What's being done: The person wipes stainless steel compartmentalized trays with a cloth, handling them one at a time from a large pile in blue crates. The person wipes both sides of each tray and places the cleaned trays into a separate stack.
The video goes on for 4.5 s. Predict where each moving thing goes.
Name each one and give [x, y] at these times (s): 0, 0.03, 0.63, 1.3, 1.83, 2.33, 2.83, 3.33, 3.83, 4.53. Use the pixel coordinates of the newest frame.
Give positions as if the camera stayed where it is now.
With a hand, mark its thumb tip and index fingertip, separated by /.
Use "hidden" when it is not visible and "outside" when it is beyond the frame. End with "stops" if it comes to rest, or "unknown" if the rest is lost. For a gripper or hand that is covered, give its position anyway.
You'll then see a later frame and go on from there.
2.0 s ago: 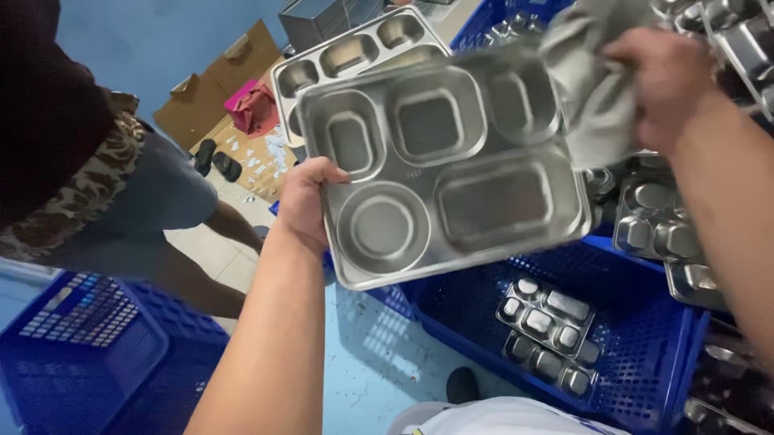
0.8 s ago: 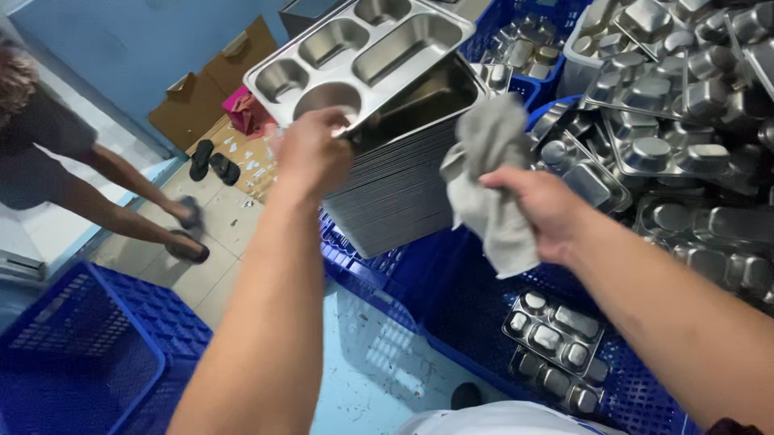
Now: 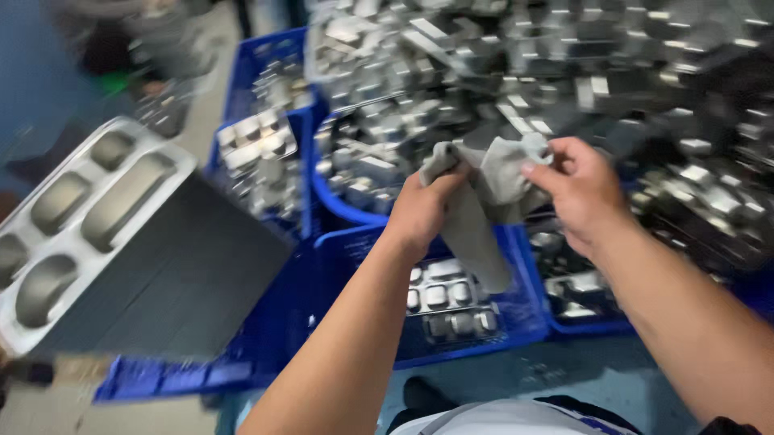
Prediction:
grey wiping cloth: [484, 193] [503, 195] outside [754, 319] [743, 274] [730, 274] [757, 299] outside outside outside
steel compartment tray: hidden hidden hidden outside outside outside [712, 167] outside outside outside
left hand: [462, 169]/[471, 171] [479, 171]/[487, 174] [687, 205]/[645, 224] [735, 244]/[701, 254] [723, 223]/[729, 251] [676, 270]/[674, 267] [588, 218]/[585, 224] [697, 192]/[695, 174] [741, 89]/[773, 106] outside
right hand: [525, 167]/[531, 150] [553, 166]/[559, 149] outside [770, 335]/[765, 341] [757, 246]/[746, 237] outside/[763, 251] outside/[756, 277] outside outside outside

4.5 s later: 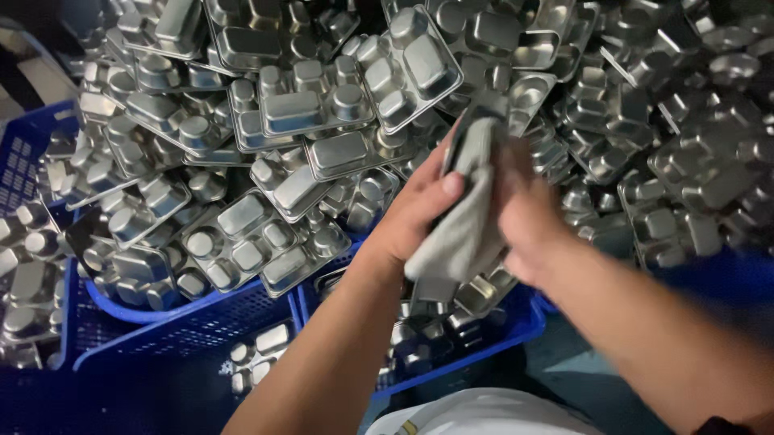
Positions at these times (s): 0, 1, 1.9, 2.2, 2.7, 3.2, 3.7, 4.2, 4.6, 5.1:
grey wiping cloth: [466, 217] [515, 243] [577, 172] [567, 207] [650, 142] [704, 154] [620, 155] [653, 215] [513, 340] [595, 320]
steel compartment tray: [466, 157] [497, 178] [520, 154] [511, 156] [552, 159] [571, 178] [610, 228] [542, 201] [536, 169] [587, 179]
left hand: [445, 178]/[473, 139] [464, 135]/[502, 133] [451, 113]/[497, 86] [438, 125]/[486, 92] [448, 160]/[504, 108] [439, 192]/[495, 135] [548, 256]/[588, 187] [416, 177]/[470, 121] [496, 147]/[505, 109] [552, 319]/[599, 262]
right hand: [492, 150]/[480, 137] [501, 223]/[539, 156] [565, 238]/[557, 152] [548, 210]/[582, 151] [627, 148]/[663, 98] outside/[757, 75] [673, 80]/[634, 81] [682, 115]/[629, 128] [591, 182]/[529, 187] [621, 203]/[582, 213]

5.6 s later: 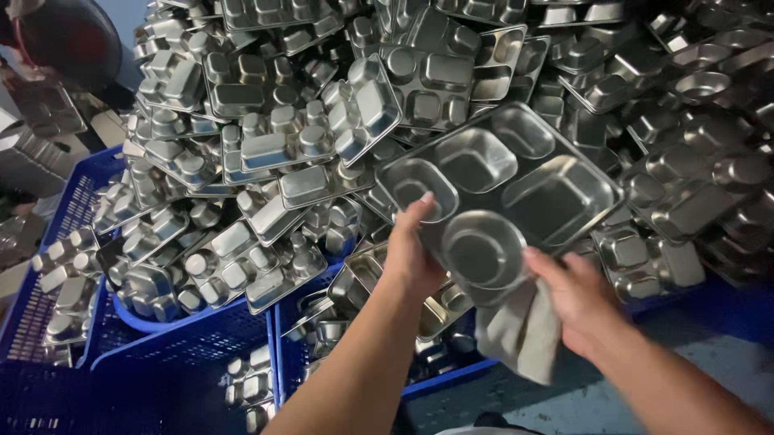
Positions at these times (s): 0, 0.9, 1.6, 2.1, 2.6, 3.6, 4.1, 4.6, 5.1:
grey wiping cloth: [520, 329] [462, 272] [524, 152] [551, 202] [583, 160] [407, 163] [416, 174] [499, 207] [498, 214]
steel compartment tray: [498, 197] [469, 173] [463, 125] [463, 141] [447, 166] [481, 185] [489, 195] [476, 179] [470, 163]
left hand: [422, 198]/[439, 195] [428, 160]/[425, 144] [370, 147]/[408, 128] [354, 136]/[399, 129] [365, 159]/[396, 126] [382, 137]/[423, 123] [376, 134]/[442, 130] [383, 140]/[435, 135] [382, 157]/[426, 137]
right hand: [531, 253]/[537, 263] [471, 282]/[447, 258] [488, 158]/[534, 129] [528, 165]/[538, 152] [557, 152]/[594, 96] [369, 217]/[400, 125] [423, 123]/[412, 115] [480, 236]/[486, 142] [460, 234]/[504, 209]

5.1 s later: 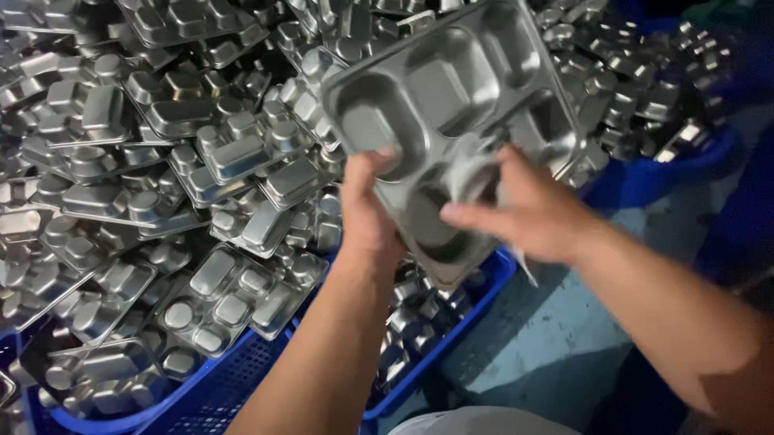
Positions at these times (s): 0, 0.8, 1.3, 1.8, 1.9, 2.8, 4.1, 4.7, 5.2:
grey wiping cloth: [481, 181] [494, 233] [375, 302] [258, 287] [256, 347] hidden outside outside [549, 292]
steel compartment tray: [457, 139] [398, 244] [257, 354] outside outside outside outside hidden hidden
left hand: [379, 154]/[404, 130] [374, 348]/[340, 289] outside/[132, 413] outside outside outside outside [465, 434]/[460, 387] [526, 263]/[550, 279]
right hand: [462, 206]/[478, 178] [469, 178]/[438, 175] [357, 276]/[362, 271] [221, 262]/[237, 234] [204, 289]/[201, 282] unknown

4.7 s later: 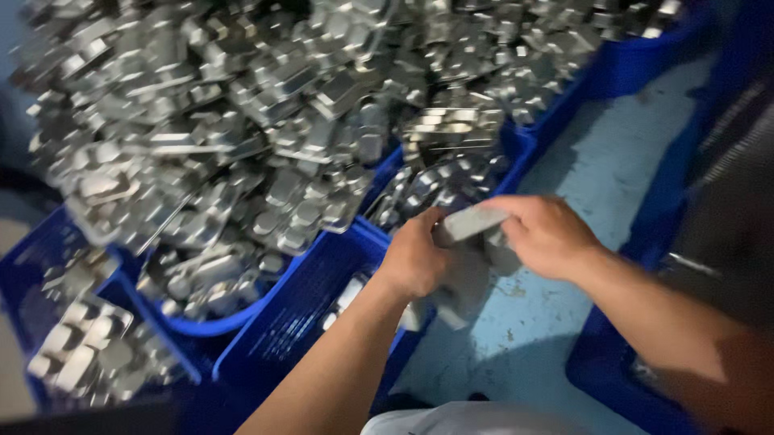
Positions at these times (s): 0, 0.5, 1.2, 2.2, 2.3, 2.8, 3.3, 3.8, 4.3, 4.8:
grey wiping cloth: [466, 260] [520, 140] [526, 57] [500, 50] [507, 54] [492, 40] [506, 14] [479, 19] [484, 30] [474, 16]
left hand: [456, 252]/[448, 223] [498, 123]/[522, 134] [527, 69]/[520, 64] [481, 53]/[455, 58] [483, 44]/[467, 59] [496, 22]/[493, 26] [499, 7]/outside [487, 39]/[490, 37] [486, 2]/outside [479, 6]/[476, 10]
right hand: [511, 221]/[486, 206] [529, 140]/[532, 142] [528, 50]/[509, 74] [516, 33]/[493, 47] [526, 33]/[504, 49] [531, 12]/[535, 32] [514, 16]/[508, 27] [497, 11]/[497, 34] [494, 31]/[491, 38] [489, 6]/[493, 19]

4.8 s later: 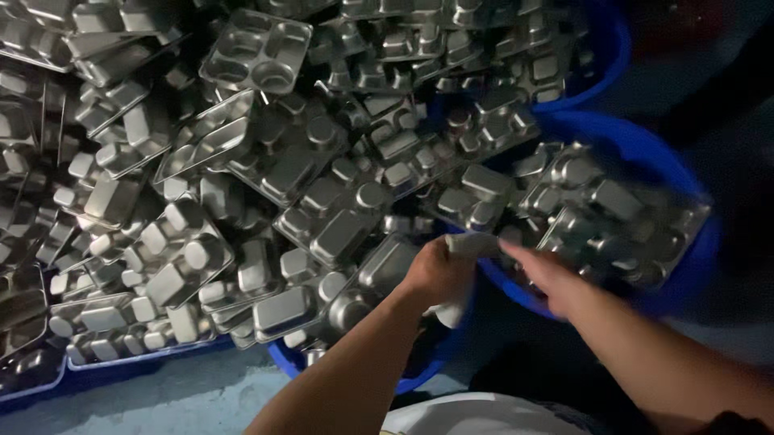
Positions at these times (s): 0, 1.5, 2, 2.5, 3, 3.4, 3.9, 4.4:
grey wiping cloth: [462, 266] [455, 285] [467, 303] [460, 310] [465, 324] [465, 327] [465, 328] [461, 317]
left hand: [473, 259]/[474, 253] [463, 302]/[451, 268] [461, 305]/[428, 281] [444, 308]/[434, 305] [448, 321]/[441, 318] [447, 325]/[437, 323] [446, 320]/[441, 315] [440, 316]/[451, 312]
right hand: [503, 248]/[510, 257] [469, 268]/[454, 274] [472, 290]/[459, 296] [457, 292]/[450, 299] [465, 304]/[455, 307] [466, 310]/[458, 316] [472, 306]/[459, 310] [466, 296]/[455, 302]

